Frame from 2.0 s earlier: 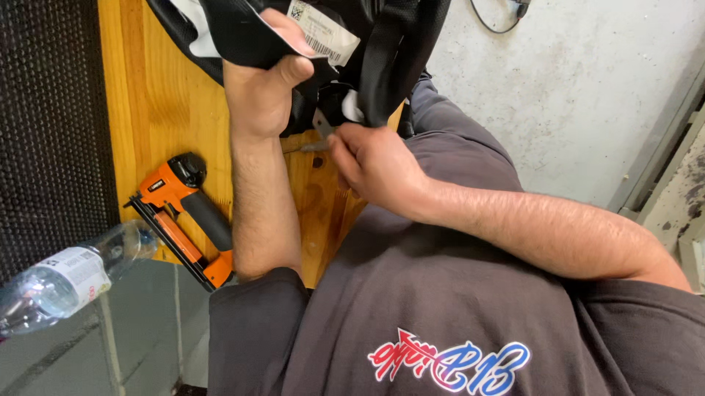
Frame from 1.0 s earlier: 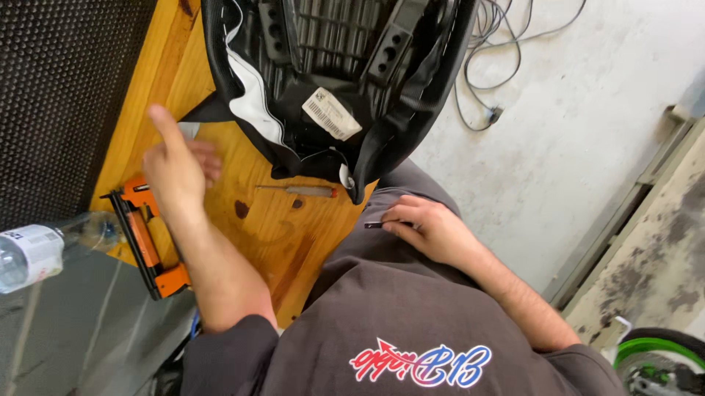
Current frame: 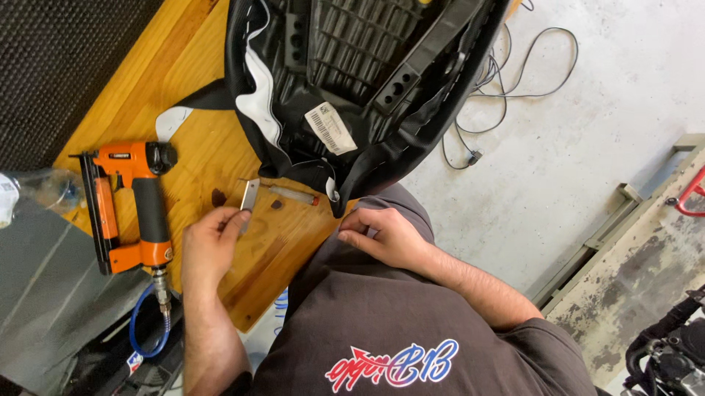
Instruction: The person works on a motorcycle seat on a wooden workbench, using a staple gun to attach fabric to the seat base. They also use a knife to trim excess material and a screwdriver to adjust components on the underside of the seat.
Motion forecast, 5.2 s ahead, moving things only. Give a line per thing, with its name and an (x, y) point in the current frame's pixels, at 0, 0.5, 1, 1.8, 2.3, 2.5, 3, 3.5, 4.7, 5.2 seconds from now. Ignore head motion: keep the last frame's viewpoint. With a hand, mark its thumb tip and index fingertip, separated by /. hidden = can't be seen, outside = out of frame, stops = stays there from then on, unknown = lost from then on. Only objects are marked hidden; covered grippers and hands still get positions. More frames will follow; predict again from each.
black motorcycle seat: (358, 61) (358, 61) (358, 61) (391, 36) (377, 6) (377, 6) (377, 6) (377, 6) outside outside
silver knife blade: (248, 202) (236, 202) (230, 196) stops
left hand: (249, 222)/(248, 222) (245, 216)/(223, 215) (352, 217)/(315, 202) (350, 198)/(334, 192) (368, 242)/(354, 241) (364, 256)/(354, 257) (359, 208)/(328, 193) (272, 170)/(272, 190) (357, 184)/(368, 187) (317, 182)/(310, 170)
right hand: (341, 242)/(340, 233) (355, 237)/(355, 232) (372, 259)/(370, 255) (452, 260)/(448, 258) (471, 272)/(466, 272) (463, 274)/(457, 273) (410, 253)/(407, 253) (359, 241)/(361, 245) (480, 5)/outside (448, 58)/(452, 36)

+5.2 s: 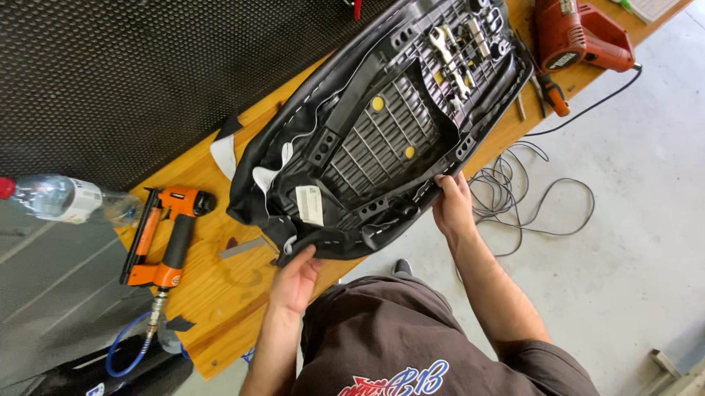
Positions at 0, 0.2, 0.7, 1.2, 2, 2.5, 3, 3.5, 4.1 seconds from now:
black motorcycle seat: (380, 132) (378, 117) (360, 126) (338, 130) (352, 146) (353, 154) (352, 159) (353, 163) (357, 154)
small clear-handled screwdriver with red cap: (282, 268) (282, 268) (282, 268) (282, 268) (282, 268) (282, 268) (282, 268) (302, 263) (382, 233)
left hand: (313, 254)/(310, 243) (300, 230)/(296, 221) (302, 213)/(301, 229) (331, 208)/(330, 187) (355, 214)/(343, 216) (349, 228)/(352, 214) (317, 225)/(313, 218) (301, 272)/(311, 267) (385, 267)/(403, 262)
right hand: (434, 185)/(439, 170) (422, 176)/(427, 164) (425, 158)/(427, 151) (423, 148)/(421, 148) (426, 169)/(452, 151) (362, 223)/(359, 208) (361, 220)/(368, 214) (371, 213)/(372, 210) (373, 234)/(386, 247)

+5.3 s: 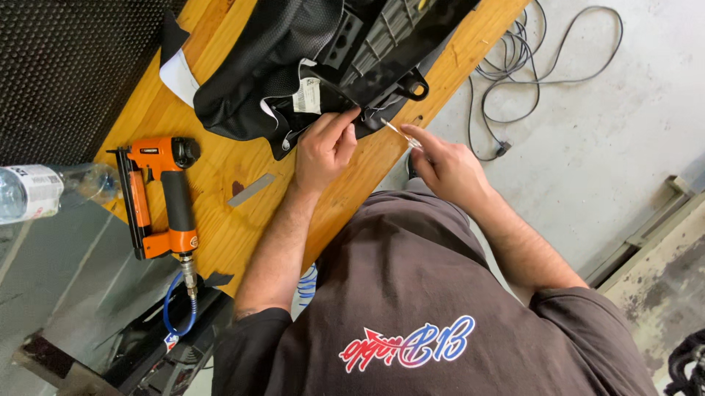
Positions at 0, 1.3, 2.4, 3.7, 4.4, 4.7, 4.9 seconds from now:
black motorcycle seat: (347, 49) (339, 41) (337, 37) (297, 17) (290, 24) (287, 28) (287, 34)
small clear-handled screwdriver with red cap: (412, 142) (390, 121) (382, 125) (372, 128) (345, 169) (366, 132) (372, 101)
left hand: (355, 128)/(362, 117) (364, 115)/(356, 121) (359, 111)/(351, 119) (336, 90)/(328, 99) stops
right hand: (415, 161)/(403, 134) (408, 150)/(390, 130) (399, 160)/(385, 132) (365, 137)/(365, 116) (342, 173)/(344, 168) (359, 140)/(360, 131) (361, 110)/(362, 101)

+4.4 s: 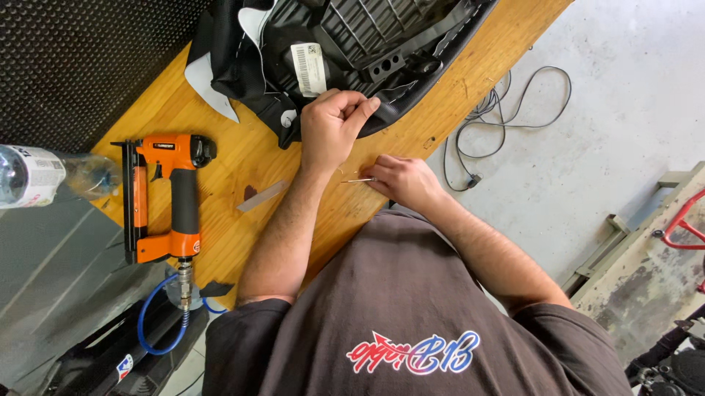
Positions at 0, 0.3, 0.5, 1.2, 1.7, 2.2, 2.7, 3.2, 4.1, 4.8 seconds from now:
black motorcycle seat: (347, 38) (344, 41) (342, 46) (340, 46) (341, 56) (338, 55) (335, 47) (335, 58) (329, 70) (323, 64)
small clear-handled screwdriver with red cap: (371, 179) (400, 145) (410, 116) (405, 109) (410, 144) (414, 137) (406, 144) (403, 142) (396, 151) (393, 158)
right hand: (366, 183)/(368, 179) (388, 152)/(390, 144) (394, 125)/(396, 116) (386, 114)/(395, 115) (396, 151)/(396, 118) (398, 155)/(387, 115) (402, 143)/(392, 125) (393, 143)/(387, 115) (388, 156)/(385, 123) (386, 157)/(381, 161)

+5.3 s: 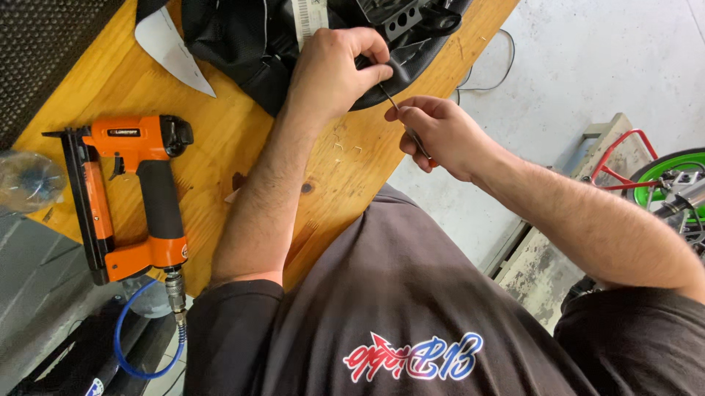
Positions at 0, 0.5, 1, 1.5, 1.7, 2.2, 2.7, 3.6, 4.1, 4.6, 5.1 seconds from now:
black motorcycle seat: (319, 20) (317, 29) (318, 31) (323, 27) (324, 25) (322, 21) (326, 19) (326, 8) outside outside outside
small clear-handled screwdriver with red cap: (408, 126) (400, 125) (389, 117) (387, 114) (388, 114) (395, 118) (392, 108) (369, 123) (362, 141) (370, 140) (370, 140)
left hand: (393, 74)/(386, 68) (392, 69)/(383, 67) (390, 70)/(383, 69) (390, 69)/(381, 68) (390, 68)/(379, 69) (388, 68)/(377, 68) (391, 65)/(381, 67) (387, 66)/(379, 67) (388, 62)/(378, 65) (382, 61)/(375, 61) (387, 93)/(366, 72)
right hand: (403, 114)/(389, 127) (400, 118)/(389, 129) (394, 124)/(384, 130) (394, 129)/(378, 127) (394, 129)/(380, 126) (405, 132)/(395, 124) (405, 118)/(388, 130) (384, 139)/(376, 127) (375, 145)/(375, 130) (410, 84)/(394, 79) (410, 85)/(394, 76)

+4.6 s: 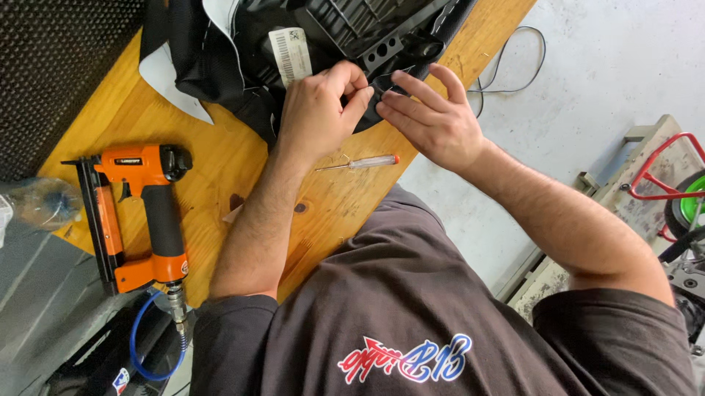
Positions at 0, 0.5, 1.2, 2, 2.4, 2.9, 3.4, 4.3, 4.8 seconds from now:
left hand: (368, 94)/(361, 94) (376, 123)/(355, 103) (375, 104)/(362, 103) (370, 98)/(355, 107) (377, 103)/(356, 104) (375, 95)/(370, 97) (370, 88)/(364, 89) (377, 88)/(377, 81) (374, 88)/(371, 83)
right hand: (397, 115)/(381, 111) (397, 116)/(381, 108) (391, 112)/(378, 102) (396, 115)/(383, 108) (399, 113)/(382, 106) (396, 111)/(384, 106) (395, 118)/(379, 105) (396, 125)/(393, 99) (396, 141)/(387, 101)

